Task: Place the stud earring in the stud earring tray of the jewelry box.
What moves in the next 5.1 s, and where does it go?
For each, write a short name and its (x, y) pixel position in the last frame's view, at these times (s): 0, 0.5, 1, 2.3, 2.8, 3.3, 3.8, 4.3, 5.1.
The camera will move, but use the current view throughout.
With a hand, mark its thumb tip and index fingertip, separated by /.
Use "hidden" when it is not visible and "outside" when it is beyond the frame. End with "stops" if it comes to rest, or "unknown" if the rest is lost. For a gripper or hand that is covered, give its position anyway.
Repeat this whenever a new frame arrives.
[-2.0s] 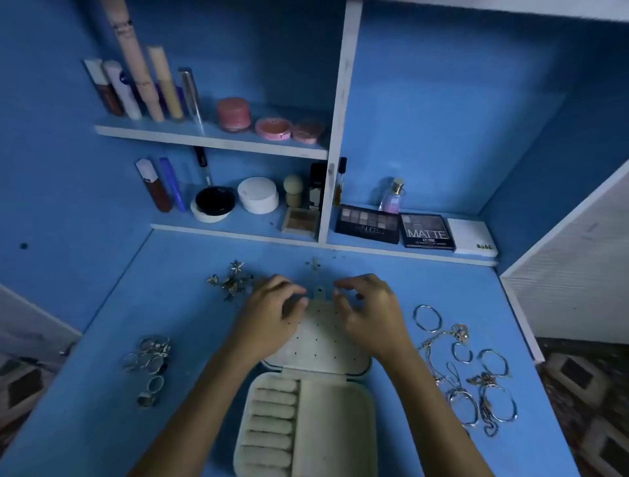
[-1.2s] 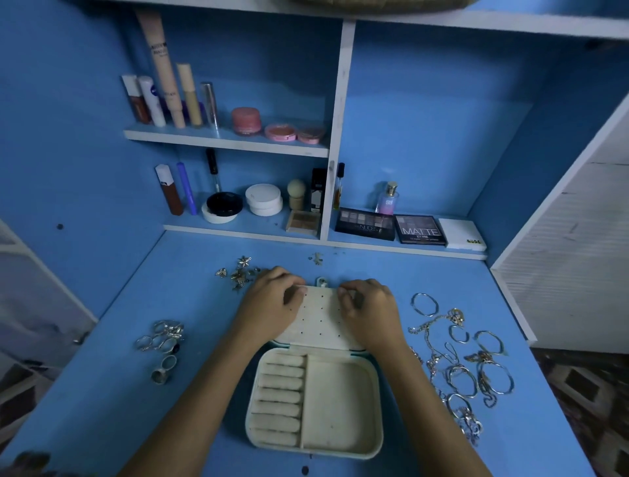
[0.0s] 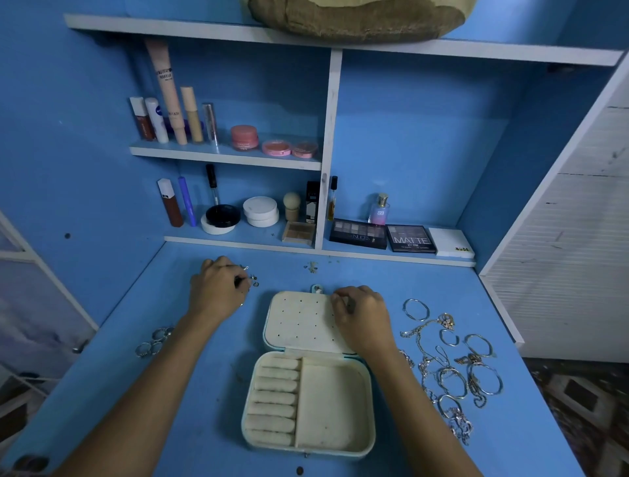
round green stud earring: hidden hidden (268, 288) (281, 302) stops
left hand: (247, 277)/(244, 277) (250, 269)/(254, 269) (270, 293)/(270, 279) (283, 307)/(280, 298) (286, 309)/(284, 298) (282, 305)/(287, 297) (283, 301)/(285, 286) stops
right hand: (336, 296)/(334, 295) (336, 297)/(334, 295) (336, 296)/(334, 296) (336, 295)/(333, 293) (336, 295)/(332, 295) (336, 294)/(332, 294) (337, 296)/(333, 297) (334, 266)/(328, 271) (324, 259)/(318, 259)

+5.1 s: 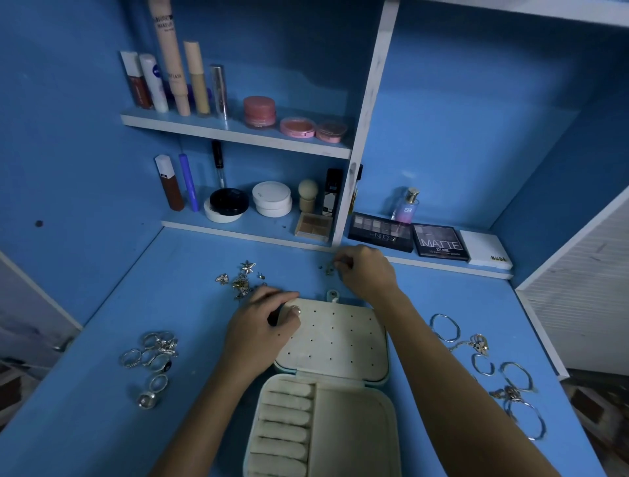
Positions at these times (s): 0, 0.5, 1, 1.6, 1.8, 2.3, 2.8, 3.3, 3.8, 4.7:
white perforated stud earring tray: (332, 340) (332, 340) (333, 341) (345, 358) (343, 388) (335, 443) (330, 451) (326, 471) stops
round green stud earring: (296, 311) (294, 310) (293, 307) (293, 314) (285, 343) hidden hidden hidden hidden hidden
tiny earring back: (335, 261) (362, 261) (382, 282) (384, 286) (372, 293) (348, 329) (307, 376) (277, 410) (271, 414) (269, 422)
left hand: (293, 311)/(300, 294) (293, 310)/(300, 293) (293, 307)/(301, 293) (293, 316)/(300, 303) (285, 349)/(288, 332) (264, 421)/(272, 410) (261, 425)/(271, 412) (260, 429)/(249, 421) (260, 429)/(239, 412) (259, 431)/(239, 414)
right hand: (341, 259)/(334, 258) (366, 265)/(363, 268) (386, 284)/(380, 284) (389, 289)/(382, 282) (377, 296)/(370, 291) (355, 332)/(347, 333) (319, 371)/(306, 381) (285, 406)/(282, 384) (275, 410)/(273, 391) (272, 417)/(269, 396)

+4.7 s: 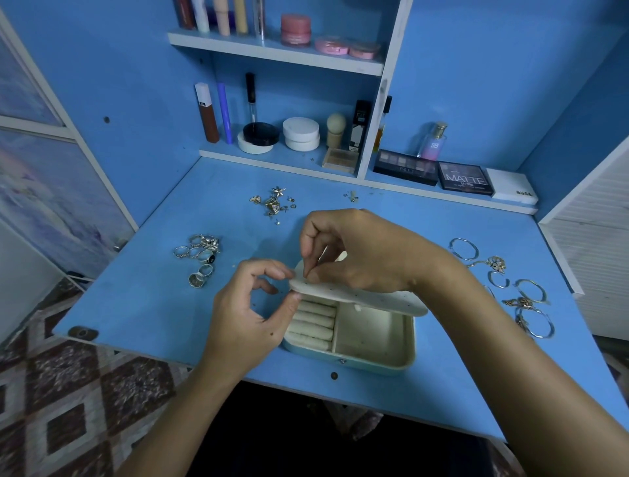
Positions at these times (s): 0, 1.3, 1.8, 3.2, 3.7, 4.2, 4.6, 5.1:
white perforated stud earring tray: (358, 296) (355, 299) (359, 291) (359, 240) stops
round green stud earring: hidden hidden hidden hidden hidden hidden (264, 207) (255, 191)
left hand: (296, 291)/(280, 272) (298, 293)/(278, 277) (297, 290)/(290, 274) (316, 234)/(314, 201) (281, 205)/(287, 195) (263, 209)/(267, 203) (262, 210)/(264, 207) (255, 192)/(262, 182)
right hand: (308, 278)/(306, 258) (306, 278)/(305, 260) (319, 258)/(325, 247) (392, 227)/(406, 204) stops

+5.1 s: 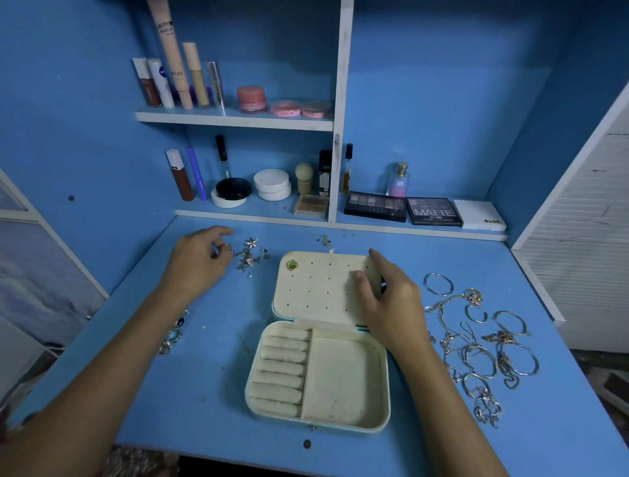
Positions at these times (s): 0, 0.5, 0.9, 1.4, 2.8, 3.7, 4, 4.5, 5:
round green stud earring: (225, 246) (253, 248) (281, 250) (297, 257) (314, 265) (312, 269) stops
left hand: (225, 247)/(231, 237) (253, 236)/(260, 232) (275, 248)/(276, 247) (302, 267)/(302, 249) (315, 264)/(317, 262) (310, 267)/(303, 255) stops
right hand: (359, 272)/(372, 248) (359, 272)/(372, 249) (359, 272)/(372, 248) (359, 272)/(372, 248) (359, 272)/(372, 247) (369, 245)/(373, 269) (367, 234)/(362, 242) (360, 228)/(354, 234) (361, 233)/(364, 239)

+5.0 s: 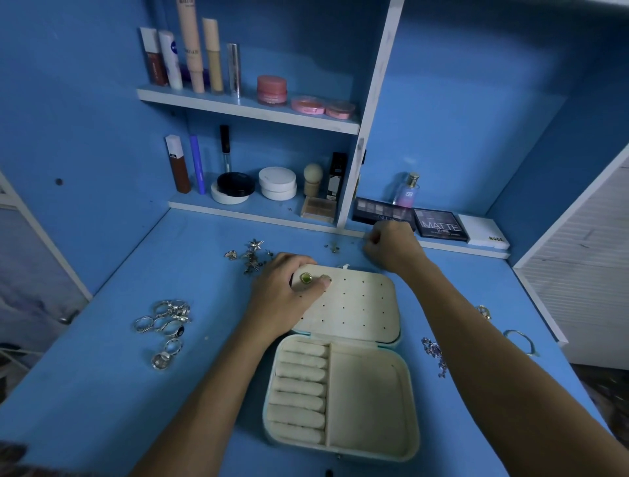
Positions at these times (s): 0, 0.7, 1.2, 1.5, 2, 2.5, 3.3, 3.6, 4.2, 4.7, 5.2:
white perforated stud earring tray: (346, 304) (348, 298) (359, 326) (358, 356) (356, 362) (355, 364) (355, 366) (356, 368) stops
round green stud earring: (306, 278) (305, 272) (301, 310) hidden hidden hidden hidden hidden hidden hidden hidden
round green stud earring: (325, 279) (327, 272) (328, 312) hidden hidden hidden hidden hidden hidden hidden hidden
tiny earring back: (367, 239) (391, 243) (391, 247) (371, 267) (344, 313) (329, 340) (322, 355) (322, 358) (321, 361) stops
left hand: (325, 277)/(317, 264) (328, 274)/(320, 256) (327, 316)/(318, 300) (320, 358)/(312, 348) (318, 367)/(319, 357) (319, 366)/(313, 353) (319, 368)/(302, 334) (319, 367)/(304, 335) stops
right hand: (373, 242)/(374, 248) (402, 244)/(392, 243) (397, 250)/(393, 249) (375, 272)/(372, 269) (354, 321)/(347, 316) (338, 342)/(339, 332) (333, 356)/(329, 345) (330, 358)/(327, 353) (324, 360)/(310, 340) (326, 362)/(310, 340) (326, 361)/(317, 338)

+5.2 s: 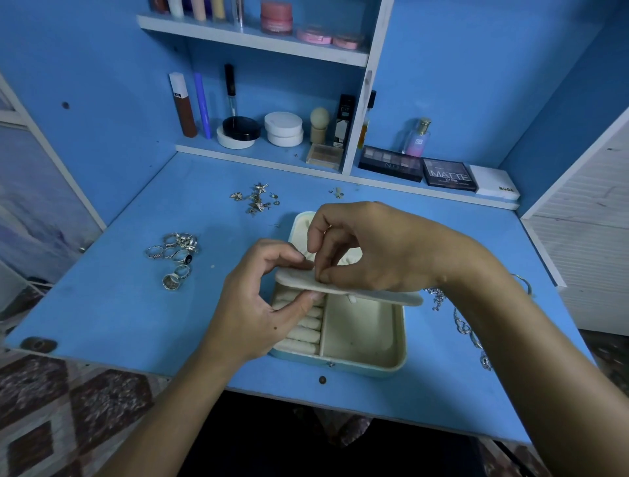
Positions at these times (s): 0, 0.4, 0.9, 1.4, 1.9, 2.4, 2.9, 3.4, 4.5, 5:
white perforated stud earring tray: (349, 288) (351, 270) (352, 237) (346, 234) (345, 238) stops
small metallic stud earring: hidden hidden hidden hidden hidden (261, 205) (261, 205) (264, 204) (313, 185) (338, 196)
left hand: (314, 288)/(302, 253) (321, 273)/(304, 239) (331, 222)/(318, 198) (326, 216)/(315, 182) (305, 220)/(301, 196) (270, 205)/(270, 184) (265, 207)/(259, 199) (262, 204)/(262, 203) (310, 190)/(313, 173) (334, 203)/(346, 186)
right hand: (322, 276)/(313, 254) (377, 215)/(373, 221) (414, 180)/(389, 209) (398, 201)/(389, 203) (382, 220)/(391, 205) stops

